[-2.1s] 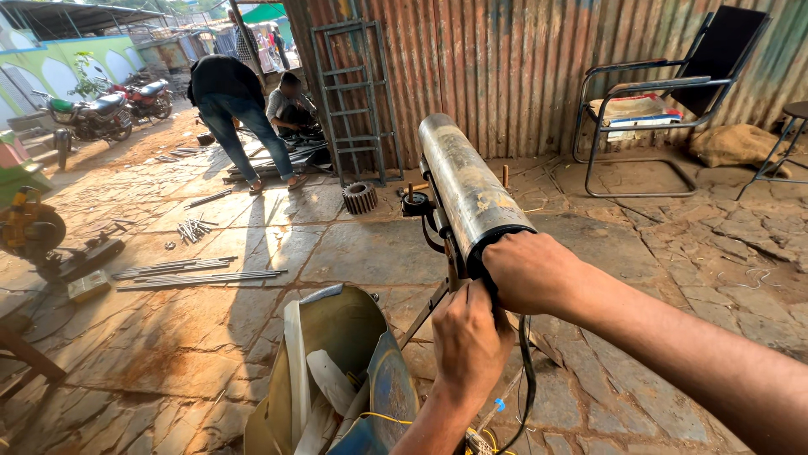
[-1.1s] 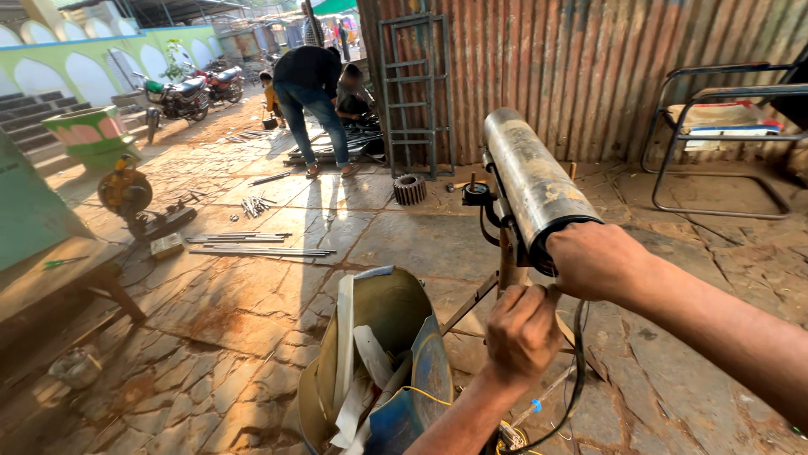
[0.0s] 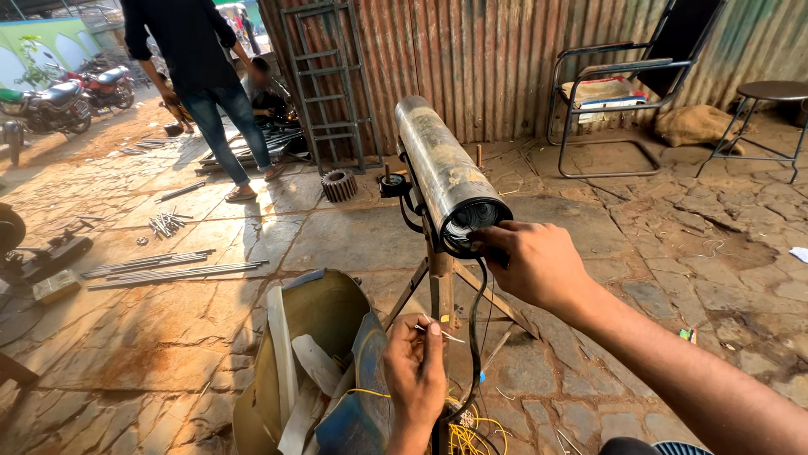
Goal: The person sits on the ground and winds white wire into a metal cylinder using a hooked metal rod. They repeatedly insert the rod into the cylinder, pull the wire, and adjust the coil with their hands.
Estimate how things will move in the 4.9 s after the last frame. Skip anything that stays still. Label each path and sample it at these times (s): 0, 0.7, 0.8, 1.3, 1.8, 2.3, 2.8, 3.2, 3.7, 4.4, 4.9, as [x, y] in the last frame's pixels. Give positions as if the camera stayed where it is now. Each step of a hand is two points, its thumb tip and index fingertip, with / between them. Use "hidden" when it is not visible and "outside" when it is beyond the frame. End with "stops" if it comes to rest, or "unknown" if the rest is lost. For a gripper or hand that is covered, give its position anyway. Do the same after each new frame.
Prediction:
black hooked cable-like rod: [473, 335] [443, 330] [432, 331] [428, 330] [427, 327] [445, 326] [468, 323] [467, 327] [470, 326] [477, 317] [477, 303]
thin blue-grey wire: hidden [484, 309] [480, 307] [490, 313] [472, 281] [492, 273] hidden hidden hidden [477, 273] [518, 343]
left hand: [434, 325]/[434, 323] [453, 314]/[458, 327] [445, 313]/[451, 326] [443, 309]/[448, 325] [446, 304]/[451, 318] [466, 308]/[465, 319] [478, 305]/[484, 323] [481, 304]/[490, 322] [485, 311]/[486, 324] [482, 303]/[472, 286] [489, 291]/[475, 285]
right hand: [483, 253]/[473, 238] [491, 251]/[492, 245] [494, 250]/[499, 243] [472, 247]/[494, 238] [478, 279]/[494, 281] [500, 295]/[490, 284] [482, 282]/[454, 268] [473, 280]/[469, 264] [480, 290]/[471, 279] [484, 259]/[486, 255] [594, 294]/[578, 291]

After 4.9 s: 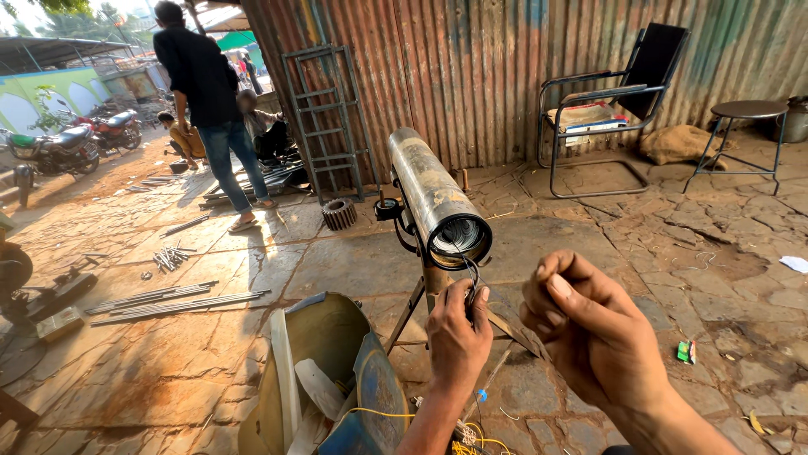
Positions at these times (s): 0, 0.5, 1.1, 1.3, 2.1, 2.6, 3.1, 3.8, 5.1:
black hooked cable-like rod: [471, 297] [472, 280] [447, 331] stops
short white wire pieces: hidden hidden hidden [491, 347] [513, 352] [401, 364] [400, 359] [437, 386] [454, 433]
thin blue-grey wire: [502, 322] [508, 350] [541, 370] [539, 364] [501, 303] [524, 284] [413, 206] stops
left hand: [482, 290]/[470, 286] [503, 303]/[487, 277] [493, 341]/[457, 316] [499, 331]/[493, 327] [522, 348]/[527, 348] [418, 337]/[422, 337] [416, 341]/[416, 336] [434, 385]/[423, 347] [466, 423]/[459, 412]
right hand: [561, 279]/[549, 277] [573, 323]/[551, 331] [603, 318]/[582, 296] [602, 311]/[585, 301] [491, 311]/[491, 301] [509, 282]/[529, 288] [590, 241]/[543, 261] [467, 398]/[465, 387] [487, 431]/[472, 424]

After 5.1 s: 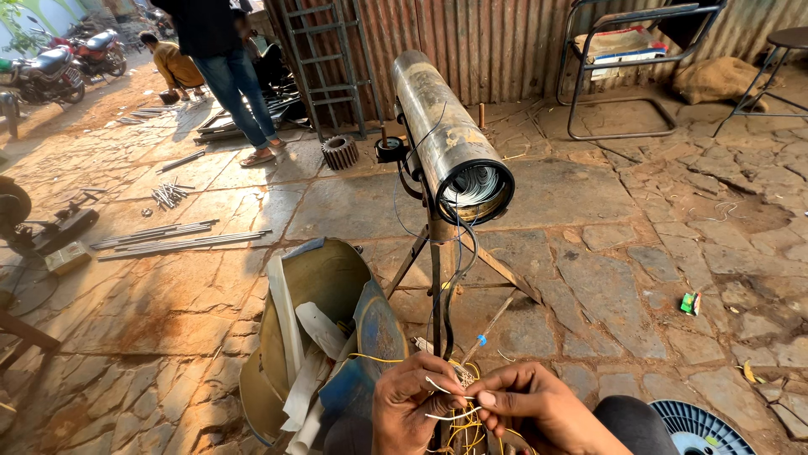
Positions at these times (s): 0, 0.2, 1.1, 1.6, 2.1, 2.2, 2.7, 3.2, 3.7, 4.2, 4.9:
black hooked cable-like rod: [447, 301] [447, 301] [447, 301] [447, 301] [438, 309] [449, 309] [541, 336] [599, 320] [575, 307] [580, 318] [558, 317]
short white wire pieces: [451, 404] [446, 398] [449, 420] [449, 439] [410, 314] [418, 310] [467, 253] [495, 232] [473, 228] [474, 220] [466, 213]
left hand: [464, 396]/[457, 385] [457, 393]/[451, 386] [438, 422]/[434, 406] [430, 434]/[430, 418] [400, 343]/[393, 329] [407, 328]/[398, 314] [456, 277]/[454, 263] [477, 271]/[499, 247] [467, 259]/[481, 241] [463, 245]/[479, 227] [467, 240]/[465, 221]
right hand: [487, 403]/[470, 393] [481, 409]/[473, 396] [480, 432]/[482, 425] [485, 452]/[470, 435] [435, 317]/[468, 271] [442, 308]/[474, 266] [505, 255]/[513, 221] [525, 214]/[514, 219] [522, 212]/[519, 229] [521, 214]/[511, 224] [502, 225]/[497, 206]

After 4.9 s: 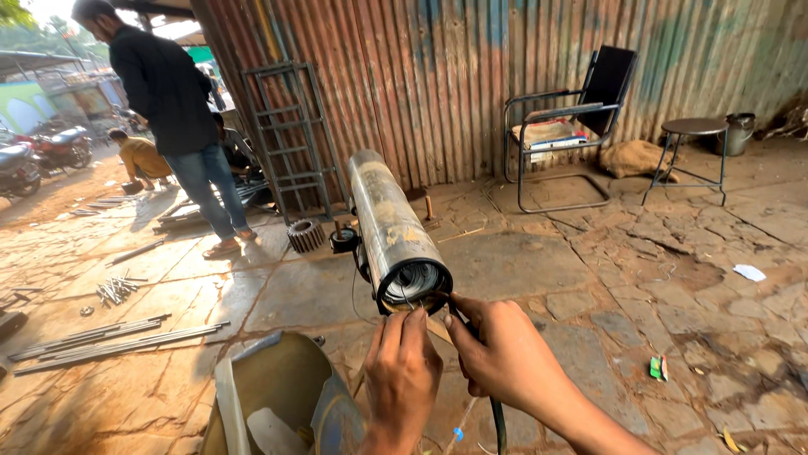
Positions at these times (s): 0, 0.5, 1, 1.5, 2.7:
black hooked cable-like rod: [497, 411] [460, 331] [451, 346] [420, 381] [437, 381]
thin blue-grey wire: [353, 291] [353, 291] [534, 258] [493, 264] [456, 286]
left hand: [418, 330]/[416, 311] [404, 318]/[396, 315] [411, 309]/[405, 297] [421, 321]/[416, 304] [434, 329]/[367, 309]
right hand: [445, 317]/[442, 297] [442, 329]/[442, 292] [443, 356]/[443, 301] [437, 274]/[428, 252] [470, 294]/[469, 282]

